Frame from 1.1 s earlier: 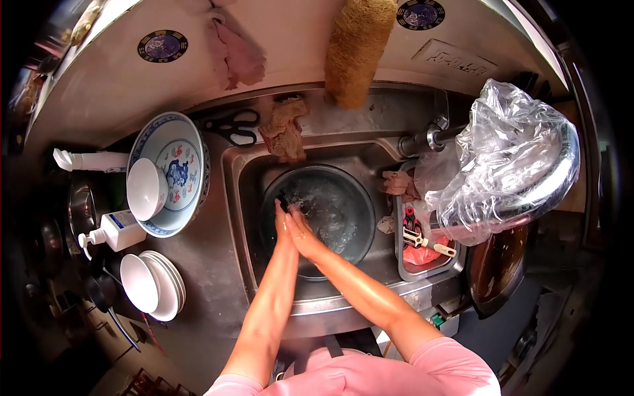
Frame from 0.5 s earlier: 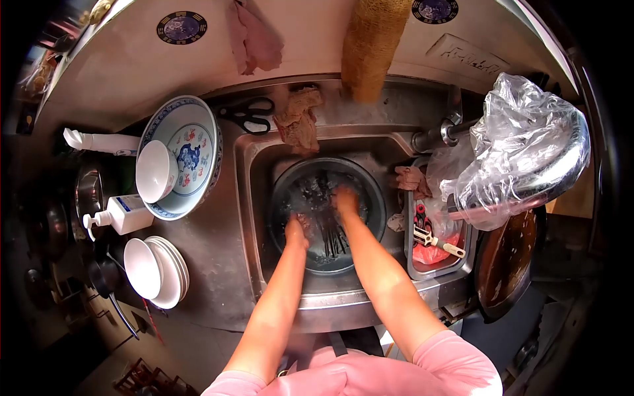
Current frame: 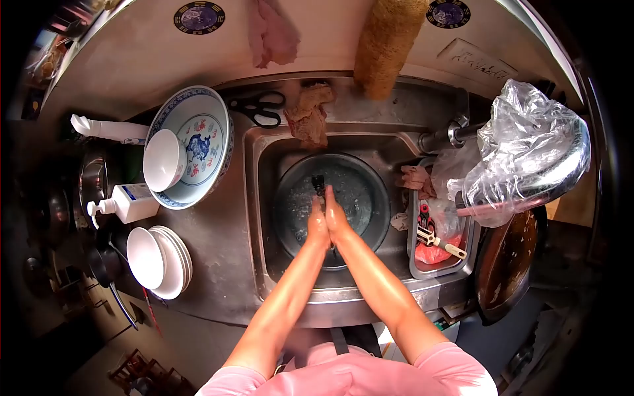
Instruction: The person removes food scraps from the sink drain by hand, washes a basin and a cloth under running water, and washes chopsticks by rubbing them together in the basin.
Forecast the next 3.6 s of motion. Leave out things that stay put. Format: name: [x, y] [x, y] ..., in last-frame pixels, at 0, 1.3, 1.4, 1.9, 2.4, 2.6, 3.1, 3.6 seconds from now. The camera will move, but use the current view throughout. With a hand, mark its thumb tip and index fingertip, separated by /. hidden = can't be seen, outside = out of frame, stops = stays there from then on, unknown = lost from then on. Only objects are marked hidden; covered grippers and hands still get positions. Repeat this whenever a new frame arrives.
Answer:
bundle of black chopsticks: [321, 202] [327, 210] [327, 200] [330, 233] [360, 290] [341, 297] [340, 344] [382, 307]
left hand: [311, 195]/[324, 193] [317, 189]/[322, 189] [325, 192]/[324, 187] [347, 227]/[338, 222] [378, 307]/[358, 301] [362, 314]/[344, 308] [362, 364]/[352, 344] [284, 337]/[290, 317]
right hand: [329, 191]/[316, 196] [335, 192]/[325, 196] [338, 193]/[324, 192] [321, 240]/[320, 229] [316, 272]/[320, 258] [309, 288]/[313, 277] [314, 334]/[317, 326] [387, 304]/[393, 300]

